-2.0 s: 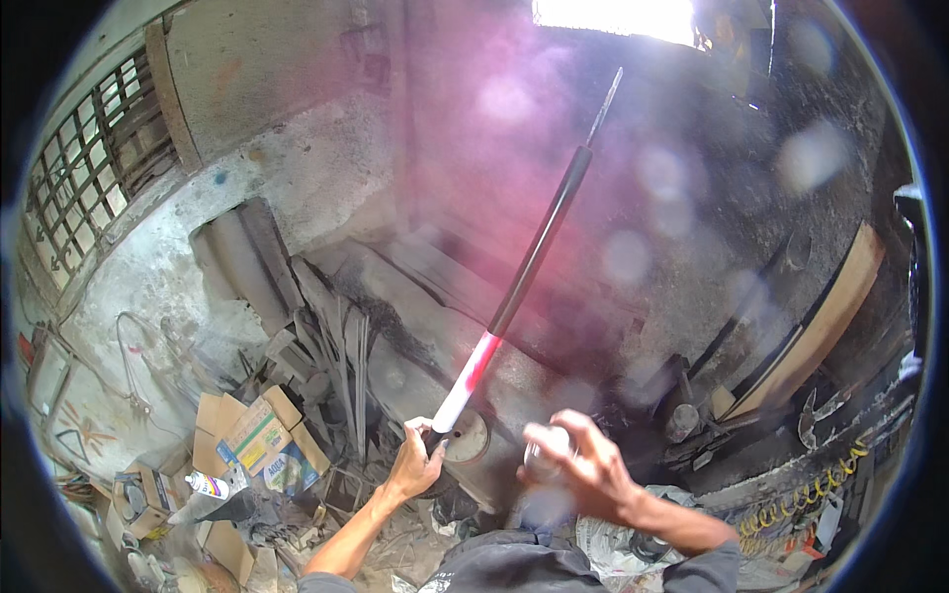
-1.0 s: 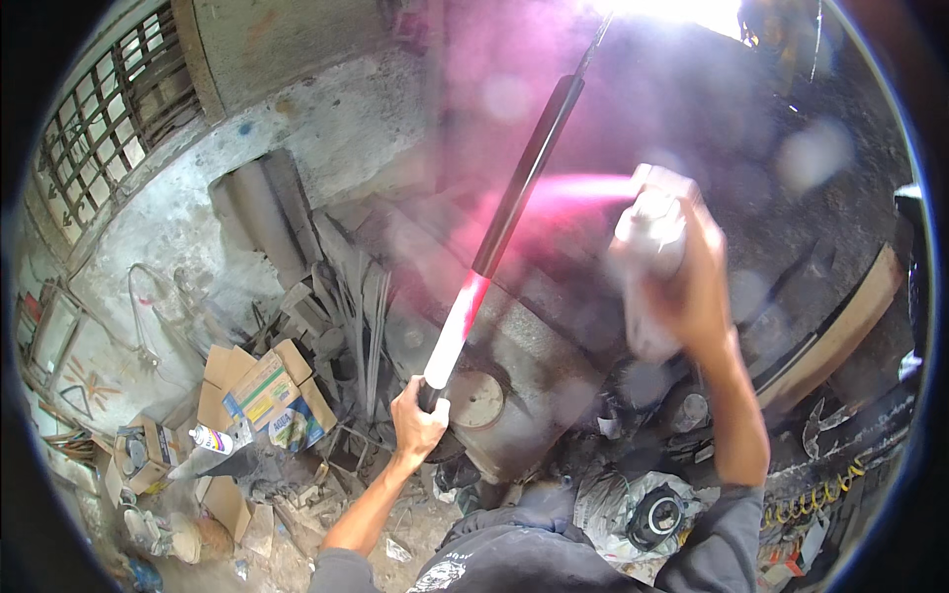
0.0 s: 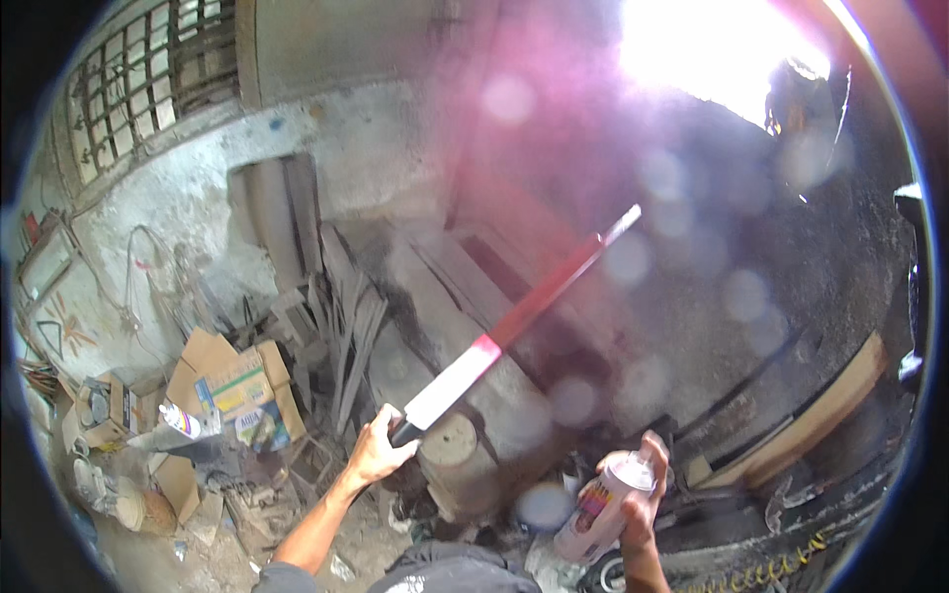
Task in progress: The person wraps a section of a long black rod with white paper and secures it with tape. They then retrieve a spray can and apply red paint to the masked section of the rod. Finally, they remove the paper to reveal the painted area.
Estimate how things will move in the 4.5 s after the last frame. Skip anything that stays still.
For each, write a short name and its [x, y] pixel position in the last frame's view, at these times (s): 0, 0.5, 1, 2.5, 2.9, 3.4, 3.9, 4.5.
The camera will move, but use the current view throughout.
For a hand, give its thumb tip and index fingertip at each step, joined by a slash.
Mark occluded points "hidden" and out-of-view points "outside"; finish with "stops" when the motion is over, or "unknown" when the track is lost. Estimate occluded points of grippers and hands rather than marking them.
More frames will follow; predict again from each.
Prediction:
long black and red rod: [492, 341] [446, 299] [449, 295] [420, 304] [427, 311] [428, 309] [423, 306] [466, 302]
red spray paint can: [602, 507] [653, 471] [623, 430] [640, 254] [591, 286] [539, 386] [493, 462] [502, 523]
white paper sleeve with red paint: [451, 384] [437, 357] [414, 347] [384, 356] [388, 362] [393, 363] [392, 361] [458, 353]
left hand: [419, 440]/[399, 419] [443, 420]/[435, 409] [388, 411]/[379, 400] [352, 420]/[357, 414] [353, 425]/[358, 414] [363, 430]/[358, 406] [370, 430]/[353, 407] [475, 405]/[461, 415]
right hand: [767, 432]/[747, 396] [708, 450]/[687, 416] [607, 434]/[636, 397] [630, 220]/[661, 192] [579, 264]/[595, 230] [523, 392]/[513, 350] [476, 460]/[449, 431] [474, 522]/[513, 488]

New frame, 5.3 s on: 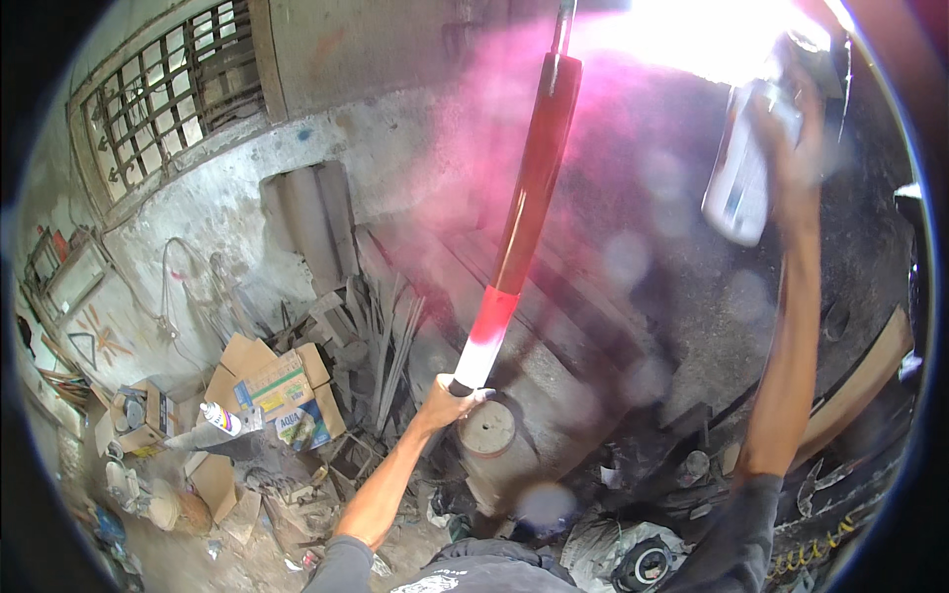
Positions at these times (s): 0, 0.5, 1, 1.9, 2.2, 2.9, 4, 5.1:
long black and red rod: [504, 286] [496, 287] [487, 291] [486, 260] [488, 257] [487, 264] [489, 265] [459, 294]
red spray paint can: [747, 160] [706, 187] [729, 170] [607, 315] [561, 424] [573, 403] [549, 433] [727, 321]
white paper sleeve with red paint: [485, 338] [473, 335] [462, 334] [466, 320] [466, 316] [465, 327] [461, 330] [430, 348]
left hand: [489, 393]/[480, 401] [466, 388]/[461, 373] [453, 382]/[447, 367] [460, 401]/[446, 380] [459, 397]/[442, 376] [451, 416]/[434, 401] [440, 414]/[418, 395] [417, 420]/[401, 419]
right hand: [749, 122]/[760, 98] [676, 178]/[691, 123] [708, 175]/[753, 112] [580, 332]/[596, 274] [539, 443]/[540, 380] [568, 394]/[548, 363] [550, 449]/[520, 419] [731, 285]/[754, 243]

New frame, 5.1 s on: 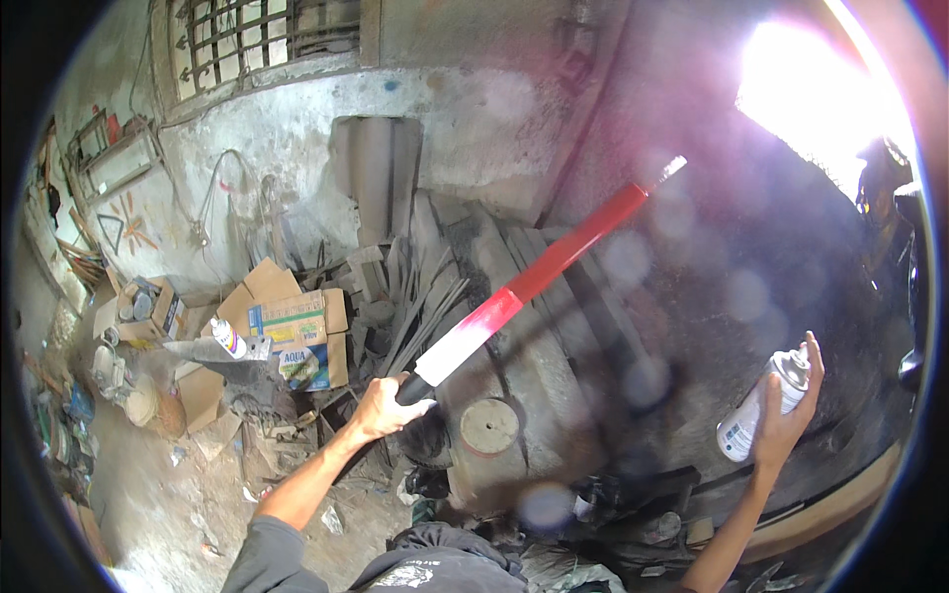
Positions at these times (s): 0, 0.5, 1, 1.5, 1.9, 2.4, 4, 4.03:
long black and red rod: [513, 292] [502, 291] [489, 287] [520, 308] [515, 283] [490, 291] [436, 349] [438, 345]
red spray paint can: [761, 405] [716, 284] [691, 273] [766, 323] [564, 454] [619, 374] [635, 407] [632, 406]
white paper sleeve with red paint: [467, 337] [455, 338] [447, 337] [477, 360] [478, 341] [456, 348] [414, 388] [417, 386]
left hand: [431, 405]/[415, 397] [420, 397]/[408, 383] [417, 405]/[411, 390] [447, 422]/[436, 411] [445, 416]/[427, 400] [424, 426]/[405, 401] [402, 430]/[400, 428] [407, 431]/[405, 430]
right hand: [777, 372]/[808, 339] [726, 251]/[742, 224] [687, 254]/[698, 233] [797, 293]/[817, 278] [570, 473]/[545, 462] [593, 411]/[586, 349] [671, 392]/[678, 326] [682, 391]/[702, 329]

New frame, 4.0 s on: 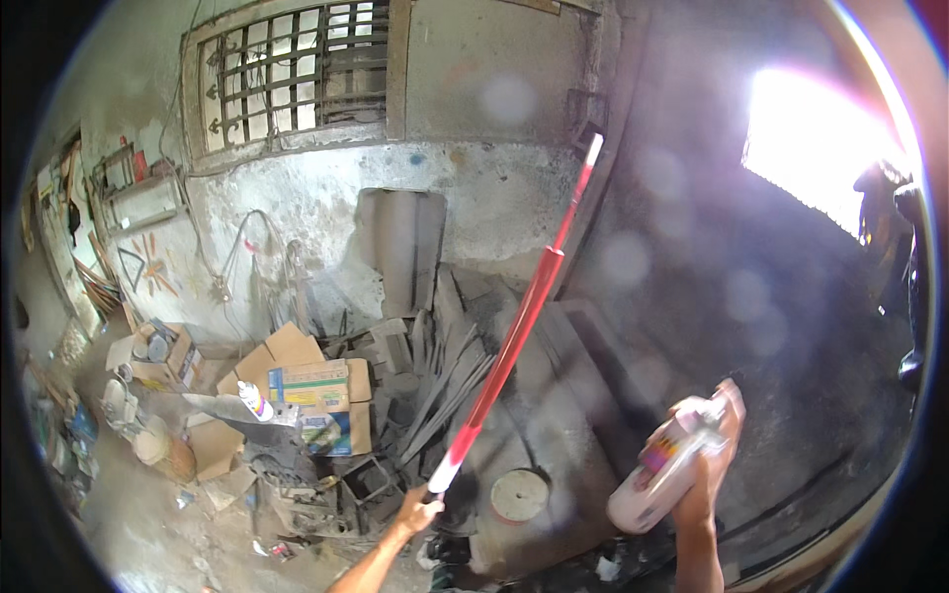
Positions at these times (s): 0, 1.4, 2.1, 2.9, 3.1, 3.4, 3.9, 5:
long black and red rod: [473, 421] [464, 454] [498, 372] [425, 403] [411, 358] [395, 264] [391, 260] [440, 308]
red spray paint can: [666, 468] [659, 464] [520, 544] [505, 455] stops
white paper sleeve with red paint: [452, 460] [442, 489] [479, 423] [425, 456] [412, 415] [406, 318] [404, 315] [469, 466]
left hand: [442, 502]/[440, 500] [427, 526]/[420, 522] [469, 483]/[456, 480] [442, 520]/[436, 510] [433, 487]/[430, 492] [422, 407]/[438, 394] [414, 330]/[436, 311] [452, 380]/[465, 358]
right hand: [713, 451]/[726, 395] [668, 413]/[711, 367] [508, 553]/[528, 514] [499, 462]/[506, 439] [483, 460]/[501, 438] [437, 503]/[440, 477] [416, 493]/[441, 481] [483, 471]/[450, 468]

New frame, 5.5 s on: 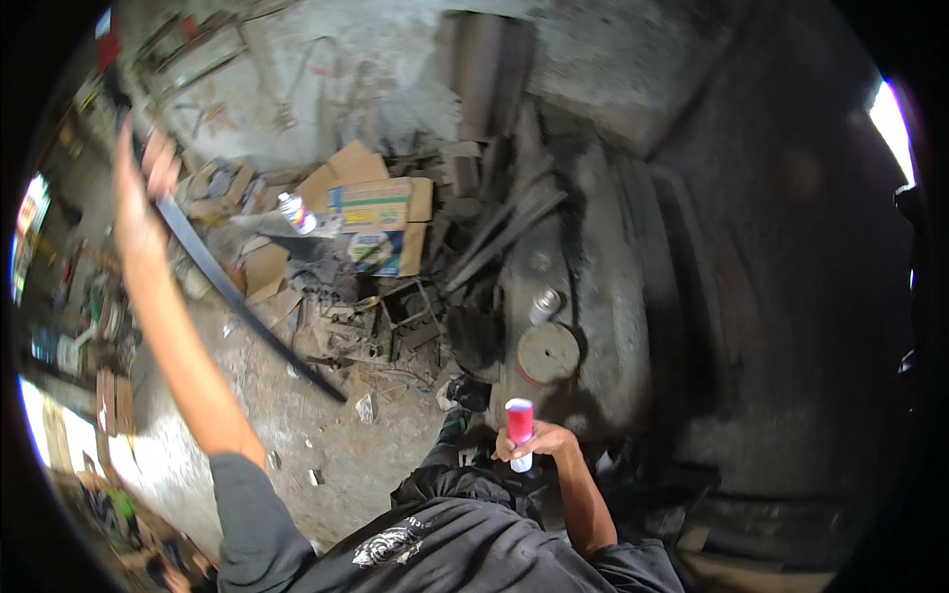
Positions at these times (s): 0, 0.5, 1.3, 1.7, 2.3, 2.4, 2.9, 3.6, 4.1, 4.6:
long black and red rod: [133, 133] [503, 260] [621, 493] outside outside outside outside outside outside outside
white paper sleeve with red paint: [519, 433] [579, 448] [429, 586] outside hidden hidden hidden outside hidden hidden
left hand: [145, 126]/[151, 165] [494, 324]/[497, 339] [518, 490]/[510, 499] outside outside outside outside outside outside outside
right hand: [511, 458]/[510, 447] [556, 435]/[562, 428] [450, 546]/[451, 550] outside outside outside unknown

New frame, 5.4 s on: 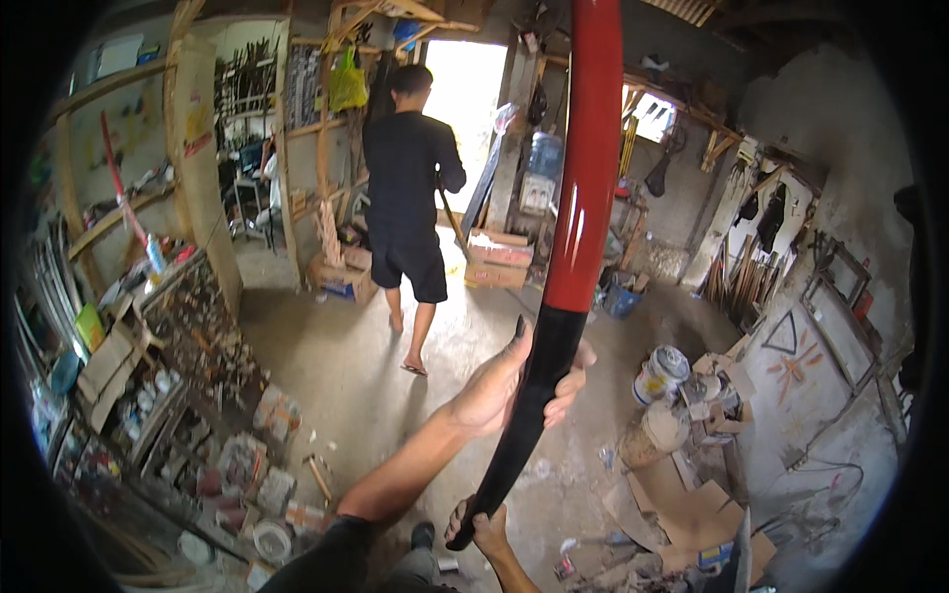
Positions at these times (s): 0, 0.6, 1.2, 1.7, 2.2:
long black and red rod: [564, 311] [527, 186] [582, 175] [602, 171] [608, 173]
left hand: [511, 312]/[586, 355] [530, 179]/[543, 188] [598, 164]/[594, 171] [602, 155]/[607, 170] [610, 158]/[617, 173]
right hand: [479, 518]/[461, 513] [513, 348]/[477, 371] [574, 287]/[547, 302] [586, 287]/[553, 307] [588, 293]/[561, 311]

